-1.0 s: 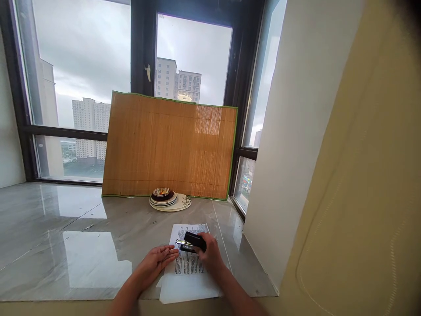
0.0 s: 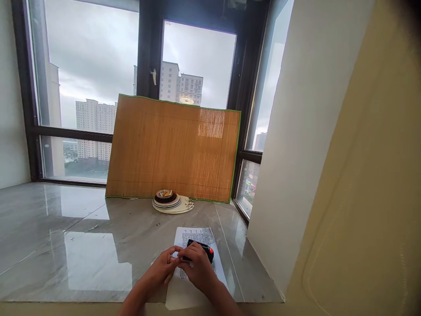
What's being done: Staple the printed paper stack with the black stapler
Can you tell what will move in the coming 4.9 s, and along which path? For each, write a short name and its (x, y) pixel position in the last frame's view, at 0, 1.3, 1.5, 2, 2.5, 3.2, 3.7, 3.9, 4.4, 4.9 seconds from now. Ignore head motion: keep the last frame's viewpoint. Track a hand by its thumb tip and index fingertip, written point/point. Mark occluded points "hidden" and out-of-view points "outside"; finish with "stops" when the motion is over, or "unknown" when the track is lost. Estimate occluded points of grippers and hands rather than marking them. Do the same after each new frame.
left hand: (183, 256)/(187, 257) (186, 260)/(186, 264) (184, 259)/(184, 263) (149, 233)/(159, 222) (156, 240)/(159, 239) (176, 243)/(179, 244) (177, 245)/(185, 242) (178, 246)/(185, 245) stops
right hand: (179, 262)/(178, 259) (221, 222)/(221, 222) (226, 225)/(223, 226) (224, 234)/(220, 231) (221, 234)/(218, 231) (210, 237)/(208, 240) (197, 255)/(197, 249) stops

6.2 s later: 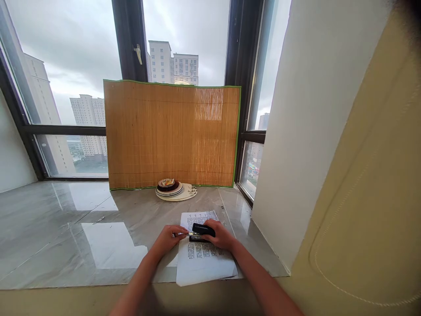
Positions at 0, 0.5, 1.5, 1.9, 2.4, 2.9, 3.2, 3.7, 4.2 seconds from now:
black stapler: (202, 233) (196, 237) (235, 224) (234, 228) (230, 229) (230, 229) (229, 230) (236, 224) (201, 229)
left hand: (186, 235)/(189, 234) (182, 237)/(185, 235) (212, 239)/(218, 228) (213, 243)/(220, 231) (214, 246)/(223, 233) (214, 247)/(224, 233) (214, 248)/(224, 233) (212, 242)/(221, 224) (193, 204)/(198, 205)
right hand: (203, 237)/(203, 230) (198, 242)/(197, 235) (238, 223)/(233, 216) (233, 225)/(228, 217) (234, 228)/(222, 219) (235, 228)/(220, 219) (234, 231)/(218, 223) (232, 222)/(232, 216) (200, 228)/(201, 224)

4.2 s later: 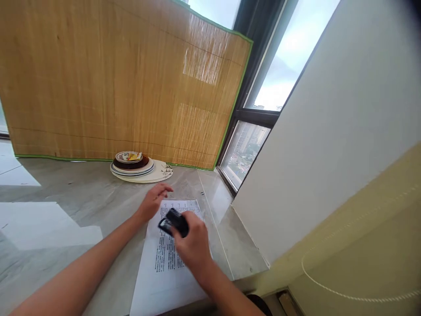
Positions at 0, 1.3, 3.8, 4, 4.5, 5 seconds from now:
black stapler: (174, 223) (160, 234) (160, 234) (160, 234) (172, 203) (173, 203)
printed paper stack: (170, 251) (134, 257) (171, 246) stops
left hand: (168, 192)/(174, 193) (110, 180)/(101, 191) (148, 200)/(138, 204) (160, 197)/(162, 198) (162, 203)/(167, 204) (157, 200)/(165, 200)
right hand: (176, 228)/(178, 222) (145, 198)/(149, 190) (202, 266)/(206, 284) (163, 246)/(174, 222) (177, 211)/(181, 209) (174, 207)/(177, 206)

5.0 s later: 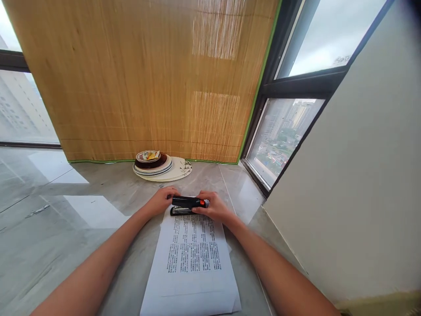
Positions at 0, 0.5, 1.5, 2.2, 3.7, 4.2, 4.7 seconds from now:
black stapler: (189, 205) (188, 205) (195, 194) (192, 195) (185, 212) stops
left hand: (175, 200)/(183, 200) (175, 199)/(182, 200) (170, 180)/(177, 182) (174, 188)/(179, 188) (157, 173)/(168, 179) (160, 188)/(163, 184) (171, 184)/(174, 182)
right hand: (191, 209)/(194, 207) (204, 203)/(205, 203) (198, 198)/(196, 191) (201, 199)/(189, 200) (189, 204)/(189, 184) (222, 192)/(222, 191) (188, 219)/(183, 202)

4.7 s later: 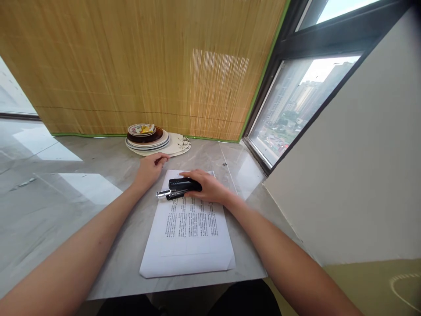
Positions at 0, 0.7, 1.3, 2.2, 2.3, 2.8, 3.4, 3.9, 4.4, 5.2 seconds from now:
black stapler: (183, 188) (197, 168) (197, 172) (199, 176) (197, 176) (219, 158) (218, 174) (210, 178) (208, 180) (220, 162)
printed paper stack: (189, 219) (189, 219) (189, 219) (189, 219) (189, 219) (189, 219) (181, 207) (177, 208) (178, 209) (181, 208)
left hand: (167, 159)/(170, 157) (183, 170)/(185, 167) (184, 175)/(186, 171) (187, 178)/(185, 173) (186, 177)/(184, 170) (195, 191)/(200, 178) (190, 189)/(195, 177) (188, 192)/(204, 191) (189, 193)/(203, 191) (185, 174)/(192, 174)
right hand: (186, 193)/(181, 176) (202, 173)/(198, 165) (201, 174)/(197, 167) (200, 179)/(197, 171) (198, 179)/(195, 172) (216, 162)/(219, 155) (219, 178)/(216, 168) (208, 177)/(200, 170) (206, 179)/(197, 174) (222, 167)/(220, 157)

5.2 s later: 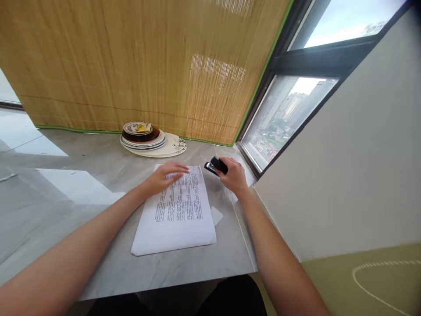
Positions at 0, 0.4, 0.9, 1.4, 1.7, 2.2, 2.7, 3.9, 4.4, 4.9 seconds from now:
black stapler: (216, 166) (170, 198) (133, 214) (133, 214) (133, 214) (133, 214) (195, 171) (199, 177) (205, 169) (208, 168)
printed paper stack: (176, 206) (176, 206) (213, 211) (155, 218) (165, 219) (185, 223) stops
left hand: (182, 176)/(188, 176) (159, 153)/(159, 165) (154, 151)/(150, 164) (142, 146)/(136, 161) (143, 147)/(138, 161) (178, 180)/(178, 183) (176, 180)/(172, 183) (177, 184)/(177, 177) (181, 177)/(177, 169) (175, 164)/(175, 167)
right hand: (216, 170)/(215, 161) (174, 205)/(173, 201) (208, 173)/(213, 168) (148, 175)/(157, 162) (163, 188)/(156, 179) (186, 182)/(189, 185) (195, 178)/(191, 163) (208, 177)/(195, 168) (199, 172)/(192, 165) (200, 170)/(194, 161)

